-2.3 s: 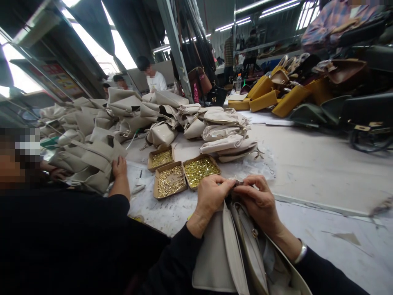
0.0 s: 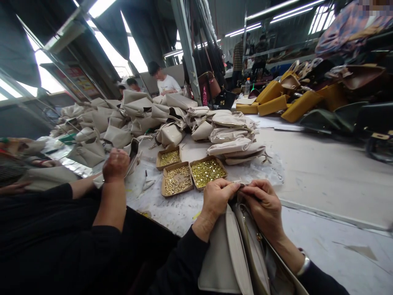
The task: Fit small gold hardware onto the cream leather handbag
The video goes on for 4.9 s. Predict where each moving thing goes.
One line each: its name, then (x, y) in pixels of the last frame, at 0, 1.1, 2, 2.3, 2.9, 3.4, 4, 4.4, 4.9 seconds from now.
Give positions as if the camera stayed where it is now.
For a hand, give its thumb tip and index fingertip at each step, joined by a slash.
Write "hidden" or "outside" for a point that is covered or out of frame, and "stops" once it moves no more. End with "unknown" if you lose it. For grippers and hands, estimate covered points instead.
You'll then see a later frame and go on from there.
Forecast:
cream leather handbag: (241, 252) (241, 252) (244, 253) (244, 255) (243, 256) (248, 258) (247, 254) (251, 252) (254, 252)
right hand: (244, 191)/(241, 192) (239, 190)/(246, 186) (238, 191)/(244, 189) (237, 189)/(245, 189) (242, 189)/(245, 188) (240, 189)/(234, 183) (240, 182)/(236, 183) (241, 184)/(235, 180) (239, 194)/(234, 181)

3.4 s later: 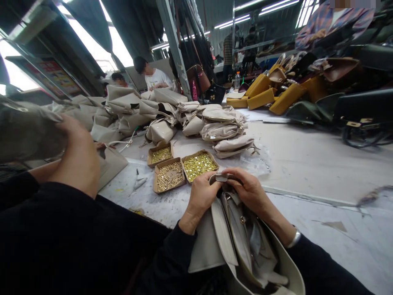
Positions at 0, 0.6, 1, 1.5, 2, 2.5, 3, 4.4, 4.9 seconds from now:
cream leather handbag: (236, 242) (236, 239) (238, 236) (241, 236) (240, 239) (239, 241) (243, 240) (229, 233) (227, 244)
left hand: (223, 179)/(224, 178) (225, 182)/(226, 182) (226, 180)/(223, 183) (227, 182)/(221, 184) (228, 182)/(222, 181) (221, 183)/(224, 177) (222, 181)/(225, 177) (220, 183)/(217, 182) (213, 193)/(219, 188)
right hand: (229, 180)/(223, 175) (229, 174)/(225, 175) (230, 175)/(224, 172) (228, 185)/(223, 173) (229, 183)/(222, 173) (227, 182)/(222, 172) (230, 181)/(224, 172) (223, 181)/(226, 181) (226, 193)/(223, 189)

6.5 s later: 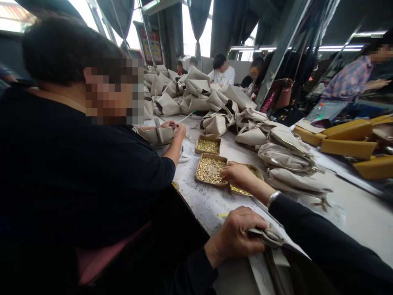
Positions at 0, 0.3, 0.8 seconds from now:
cream leather handbag: (273, 270) (270, 267) (267, 264)
right hand: (226, 178)/(224, 180) (219, 178)/(220, 178) (219, 172)/(218, 173)

